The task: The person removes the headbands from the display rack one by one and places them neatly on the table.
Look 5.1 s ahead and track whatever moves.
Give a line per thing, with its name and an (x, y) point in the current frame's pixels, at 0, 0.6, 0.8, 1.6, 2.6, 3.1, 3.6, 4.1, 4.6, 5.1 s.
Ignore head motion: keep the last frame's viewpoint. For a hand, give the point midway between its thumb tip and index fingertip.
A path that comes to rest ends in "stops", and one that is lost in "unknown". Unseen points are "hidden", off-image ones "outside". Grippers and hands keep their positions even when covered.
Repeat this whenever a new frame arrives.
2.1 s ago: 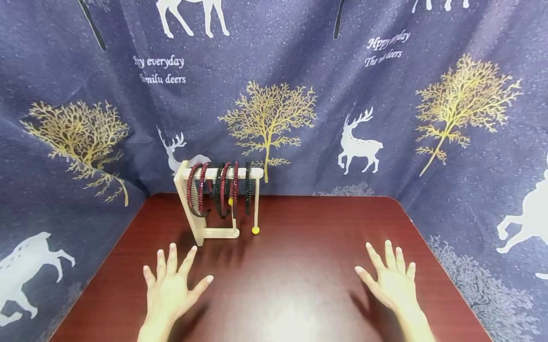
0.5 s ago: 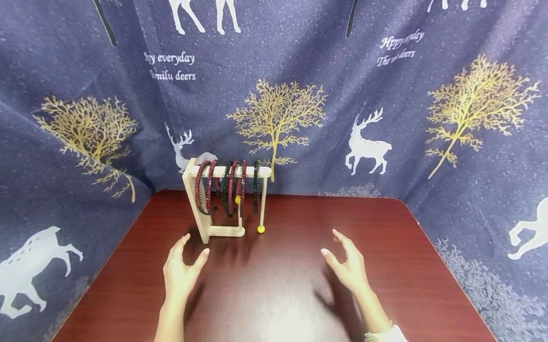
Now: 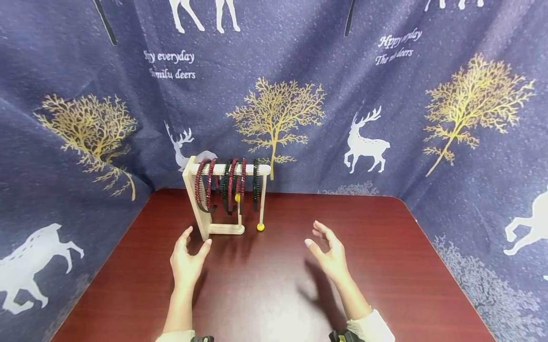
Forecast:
dark green-black beaded headband: (255, 182) (255, 182) (255, 182) (255, 182) (255, 181) (257, 181) (259, 181) (263, 170) (275, 169) (289, 177)
right hand: (310, 233) (290, 222) (283, 214) (264, 200) (253, 207) (255, 207) (259, 207) (265, 196) (277, 197) (292, 204)

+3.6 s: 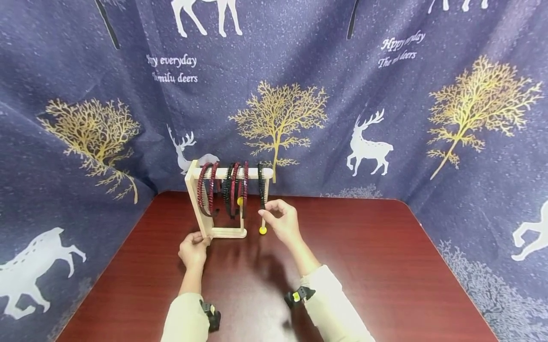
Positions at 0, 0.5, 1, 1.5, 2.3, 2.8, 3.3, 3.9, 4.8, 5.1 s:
dark green-black beaded headband: (261, 184) (266, 174) (278, 173) (292, 180) (303, 196) (306, 198) (297, 204) (288, 211) (281, 213) (281, 215)
right hand: (262, 211) (267, 200) (279, 201) (295, 208) (305, 223) (310, 227) (306, 233) (300, 239) (291, 237) (291, 237)

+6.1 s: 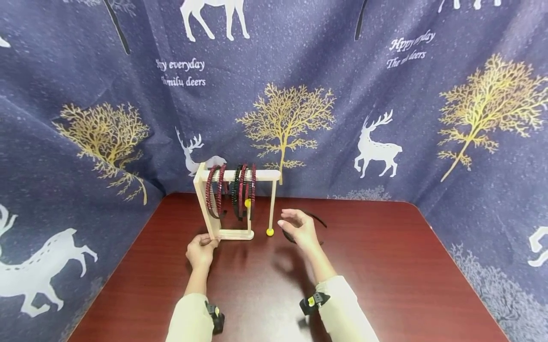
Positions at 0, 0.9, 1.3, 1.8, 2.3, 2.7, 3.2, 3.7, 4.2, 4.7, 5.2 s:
red beaded headband: (253, 186) (253, 186) (253, 186) (253, 184) (257, 177) (269, 170) (279, 170) (302, 174) (315, 182) (334, 190) (348, 197)
right hand: (280, 218) (258, 210) (252, 205) (251, 206) (255, 200) (265, 194) (276, 195) (298, 198) (315, 206) (333, 211) (348, 217)

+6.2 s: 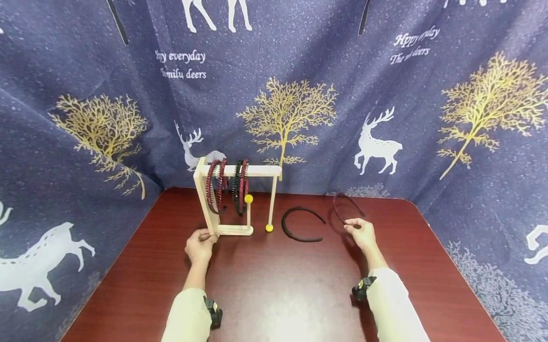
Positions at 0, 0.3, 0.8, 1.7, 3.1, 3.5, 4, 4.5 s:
red beaded headband: (336, 202) (331, 209) stops
right hand: (346, 225) (345, 229) (345, 233) (338, 217) (294, 211) (280, 206) (266, 202) (256, 202)

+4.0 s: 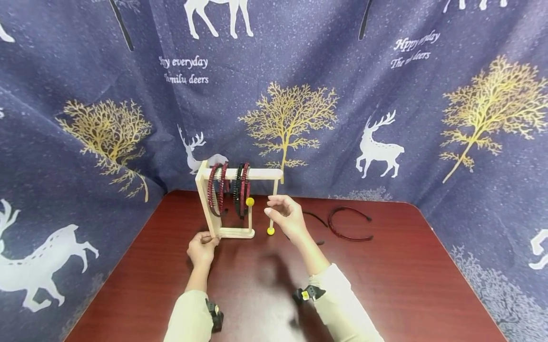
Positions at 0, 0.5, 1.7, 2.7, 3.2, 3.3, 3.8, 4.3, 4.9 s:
dark red patterned headband: (243, 186) (243, 186) (246, 185) (256, 170) (265, 164) (268, 163) (290, 165) (296, 184) (290, 210)
right hand: (267, 206) (257, 205) (243, 209) (252, 196) (264, 192) (266, 192) (285, 195) (296, 212) (299, 237)

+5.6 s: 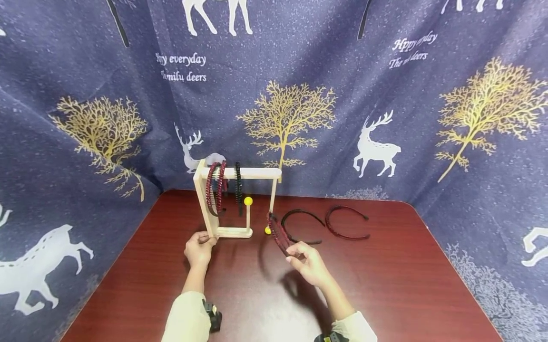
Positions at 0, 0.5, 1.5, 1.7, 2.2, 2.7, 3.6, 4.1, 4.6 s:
dark red patterned headband: (277, 234) (259, 250) (253, 257) stops
black beaded headband: (239, 185) (239, 185) (239, 185) (239, 185) (239, 185) (239, 185) (239, 185) (245, 185) (252, 171)
right hand: (287, 259) (276, 273) (277, 272) (276, 268) (271, 246) (261, 218) (242, 209) (244, 210) (249, 202)

